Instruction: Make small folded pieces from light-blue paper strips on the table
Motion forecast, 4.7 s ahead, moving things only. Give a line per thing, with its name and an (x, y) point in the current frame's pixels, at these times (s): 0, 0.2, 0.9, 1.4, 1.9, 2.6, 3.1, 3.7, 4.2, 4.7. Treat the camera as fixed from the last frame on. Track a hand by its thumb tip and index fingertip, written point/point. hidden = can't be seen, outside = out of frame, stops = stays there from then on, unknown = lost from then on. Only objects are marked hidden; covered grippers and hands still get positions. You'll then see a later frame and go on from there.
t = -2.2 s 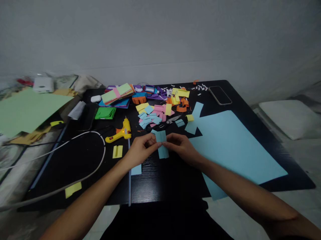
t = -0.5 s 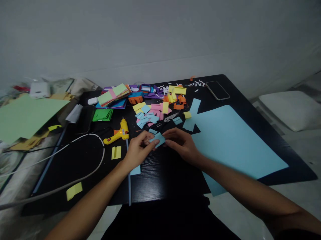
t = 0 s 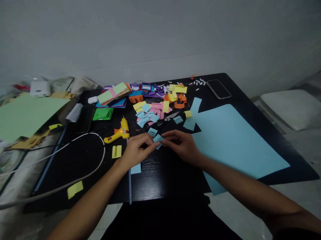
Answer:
left hand: (159, 143)/(151, 149) (158, 142)/(154, 141) (158, 141)/(156, 140) (158, 141)/(157, 140) (159, 143)/(158, 141) (156, 140)/(155, 142) (155, 138)/(154, 140) (154, 137)/(153, 139) (153, 137)/(153, 139) (155, 134)/(153, 139)
right hand: (161, 143)/(161, 136) (162, 142)/(160, 139) (161, 142)/(161, 139) (161, 142)/(162, 138) (160, 143)/(163, 140) (161, 144)/(163, 138) (160, 145)/(164, 142) (162, 139)/(169, 135) (160, 142)/(163, 136) (163, 140)/(164, 135)

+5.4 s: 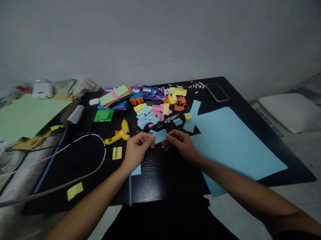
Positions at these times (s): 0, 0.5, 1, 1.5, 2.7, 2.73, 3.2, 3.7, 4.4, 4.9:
small light-blue paper strip: (160, 136) (161, 137) (161, 141) (162, 149) (159, 152) (159, 152) (155, 149) (161, 151) (161, 141) (161, 141)
left hand: (155, 137)/(154, 140) (156, 138)/(155, 142) (157, 140)/(156, 143) (160, 145)/(158, 148) (158, 145)/(157, 148) (158, 145)/(157, 148) (155, 142)/(154, 145) (157, 144)/(156, 147) (155, 140)/(157, 134) (157, 144)/(160, 139)
right hand: (165, 136)/(166, 139) (165, 136)/(165, 139) (163, 139)/(164, 141) (163, 142)/(162, 145) (160, 146)/(162, 148) (160, 147)/(162, 148) (163, 142)/(165, 143) (160, 146)/(162, 148) (163, 140)/(162, 132) (162, 141)/(163, 135)

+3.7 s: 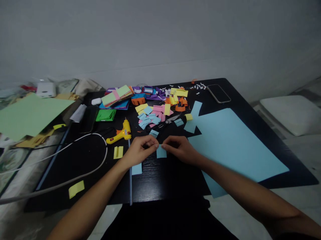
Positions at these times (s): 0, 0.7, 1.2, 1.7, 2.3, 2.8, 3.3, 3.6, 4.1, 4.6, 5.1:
small light-blue paper strip: (161, 151) (162, 141) (162, 141) (158, 144) (160, 147) (159, 146) stops
left hand: (158, 144)/(157, 147) (156, 140)/(158, 135) (158, 144)/(161, 140) (158, 144)/(161, 143) (159, 146)/(163, 144) (160, 144)/(162, 143) (159, 142)/(160, 141) (157, 143)/(160, 142) (158, 144)/(161, 143) (159, 145)/(163, 144) (159, 143)/(161, 142)
right hand: (161, 146)/(163, 149) (164, 140)/(163, 133) (163, 141)/(164, 135) (163, 143)/(161, 140) (164, 142)/(162, 141) (164, 142)/(159, 140) (163, 142)/(159, 138) (162, 142)/(161, 142) (162, 143)/(162, 144) (162, 143)/(162, 145) (161, 145)/(160, 142)

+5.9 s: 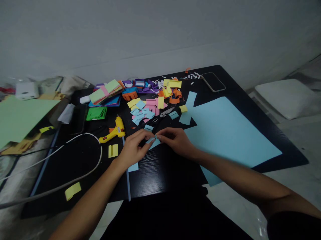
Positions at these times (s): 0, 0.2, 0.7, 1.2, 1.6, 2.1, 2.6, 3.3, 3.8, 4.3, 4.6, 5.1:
small light-blue paper strip: (153, 142) (153, 141) (152, 141) (153, 141) (153, 141) (155, 142) (156, 145) (161, 146) (160, 150) (161, 149) (161, 151) (159, 147)
left hand: (153, 140)/(155, 139) (154, 139)/(154, 138) (154, 137)/(154, 136) (154, 137)/(153, 136) (154, 139)/(153, 137) (155, 140)/(160, 136) (153, 140)/(160, 138) (155, 154)/(159, 139) (154, 148)/(156, 145) (154, 147)/(157, 144) (156, 149)/(159, 144) (154, 147)/(159, 142)
right hand: (156, 137)/(155, 137) (157, 137)/(154, 136) (156, 139)/(154, 136) (156, 138)/(155, 136) (156, 139)/(155, 136) (156, 138)/(158, 134) (157, 140)/(159, 133) (158, 140)/(159, 133) (157, 144)/(158, 134) (156, 147)/(157, 140) (157, 148)/(156, 141) (157, 144)/(156, 139)

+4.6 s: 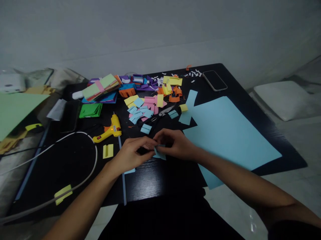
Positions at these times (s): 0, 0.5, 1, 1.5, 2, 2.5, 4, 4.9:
small light-blue paper strip: (160, 153) (158, 149) (157, 147) (158, 146) (156, 145) (153, 144) stops
left hand: (154, 150)/(158, 145) (152, 148)/(157, 143) (152, 147)/(156, 142) (154, 147)/(157, 137) (155, 141)/(155, 140) (155, 140)/(153, 142) stops
right hand: (155, 150)/(155, 142) (156, 145)/(154, 139) (156, 143)/(156, 139) (157, 141)/(155, 135) (156, 143)/(157, 140) (157, 141)/(156, 139) (157, 142)/(155, 137) (155, 143)/(156, 141)

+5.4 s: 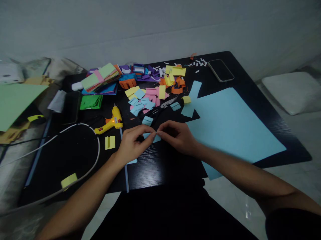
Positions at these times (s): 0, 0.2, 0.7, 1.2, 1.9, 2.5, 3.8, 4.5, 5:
small light-blue paper strip: (153, 137) (153, 139) (153, 139) (154, 135) (155, 134) (152, 132) (152, 131) (153, 130) (156, 124)
left hand: (155, 134)/(155, 135) (155, 135)/(156, 138) (154, 134)/(154, 137) (152, 130)/(155, 126) (155, 133)/(156, 128) (156, 130)/(154, 128) (157, 131)/(151, 127) (153, 130)/(151, 130) (156, 131)/(154, 134)
right hand: (157, 134)/(158, 133) (158, 135)/(159, 135) (156, 135)/(158, 135) (159, 131)/(157, 130) (159, 129)/(163, 126) (155, 138)/(153, 132) (159, 133)/(158, 135) (160, 130)/(161, 132) (161, 128)/(161, 130)

